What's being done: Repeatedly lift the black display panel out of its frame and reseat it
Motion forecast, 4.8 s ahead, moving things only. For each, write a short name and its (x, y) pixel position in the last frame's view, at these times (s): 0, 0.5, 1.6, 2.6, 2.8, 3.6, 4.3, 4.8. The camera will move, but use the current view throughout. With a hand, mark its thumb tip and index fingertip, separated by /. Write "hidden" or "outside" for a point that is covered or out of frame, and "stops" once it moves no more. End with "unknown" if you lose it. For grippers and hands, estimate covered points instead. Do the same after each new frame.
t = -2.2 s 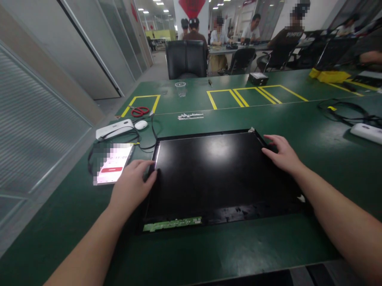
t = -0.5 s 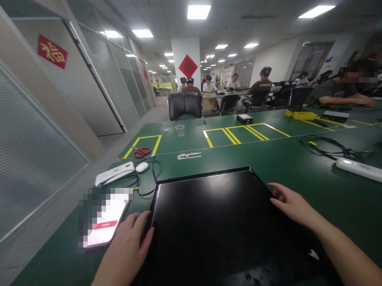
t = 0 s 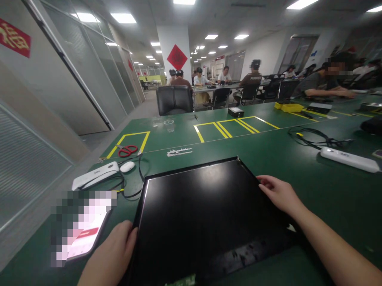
black display panel: (204, 210) (206, 208) (203, 206) (204, 206) (203, 205) (205, 199) (232, 193) (263, 173)
left hand: (134, 228)/(135, 239) (133, 226)/(129, 229) (144, 223)/(135, 208) (142, 224)/(145, 210) (145, 224)/(146, 210) (142, 225)/(140, 203) (139, 218)/(152, 215) (164, 243)/(169, 226)

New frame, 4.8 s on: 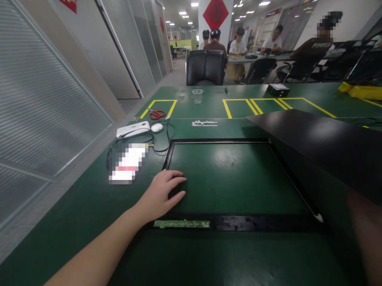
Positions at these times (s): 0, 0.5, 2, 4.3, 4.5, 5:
black display panel: (299, 158) (335, 150) (319, 147) (200, 167) (205, 169) (208, 170)
left hand: (183, 192)/(188, 182) (181, 192)/(187, 182) (182, 191)/(187, 181) (138, 159)/(139, 148) (146, 165)/(146, 151) (153, 164)/(150, 152)

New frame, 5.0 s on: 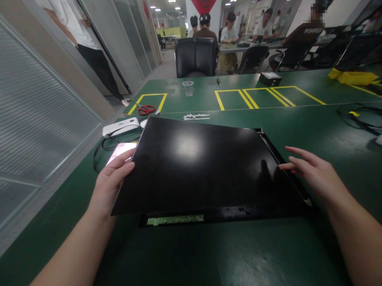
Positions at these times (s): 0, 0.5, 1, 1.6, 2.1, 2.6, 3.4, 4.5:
black display panel: (200, 164) (206, 166) (213, 165) (215, 166) stops
left hand: (139, 162)/(137, 149) (148, 165)/(143, 152) (155, 165)/(151, 155) (159, 167)/(155, 157) (161, 167)/(156, 160) stops
right hand: (286, 157)/(282, 148) (291, 156)/(287, 151) (290, 156)/(287, 152) (287, 159)/(284, 157) (286, 160)/(283, 159) (285, 160)/(283, 159) (285, 161)/(282, 161) (285, 164)/(282, 163)

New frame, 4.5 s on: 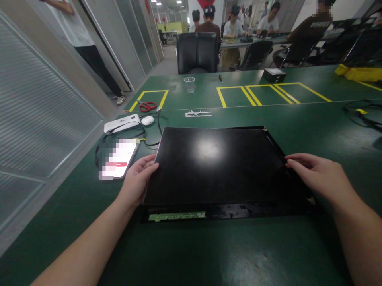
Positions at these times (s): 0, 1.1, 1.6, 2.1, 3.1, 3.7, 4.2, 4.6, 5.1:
left hand: (164, 165)/(158, 156) (165, 168)/(161, 155) (163, 165)/(161, 153) (167, 170)/(163, 159) (166, 170)/(164, 159) (166, 171)/(162, 159) stops

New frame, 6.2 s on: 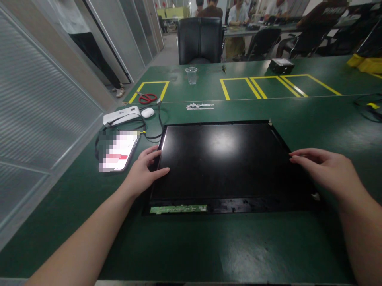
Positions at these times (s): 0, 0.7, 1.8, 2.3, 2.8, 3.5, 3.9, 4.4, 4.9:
left hand: (169, 167)/(165, 154) (170, 168)/(165, 154) (170, 170)/(165, 154) (176, 183)/(174, 155) (186, 222)/(197, 180) (187, 220)/(197, 183) (177, 183)/(178, 160) (157, 170)/(160, 166) (162, 160)/(154, 153)

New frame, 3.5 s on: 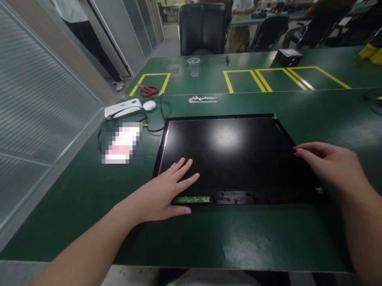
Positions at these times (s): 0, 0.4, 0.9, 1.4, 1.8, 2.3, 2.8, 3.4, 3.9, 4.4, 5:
left hand: (189, 211)/(200, 176) (180, 175)/(181, 153) (160, 163)/(163, 159) (165, 152)/(156, 145) (164, 152)/(156, 146) (164, 154)/(156, 146) (168, 154)/(157, 146) stops

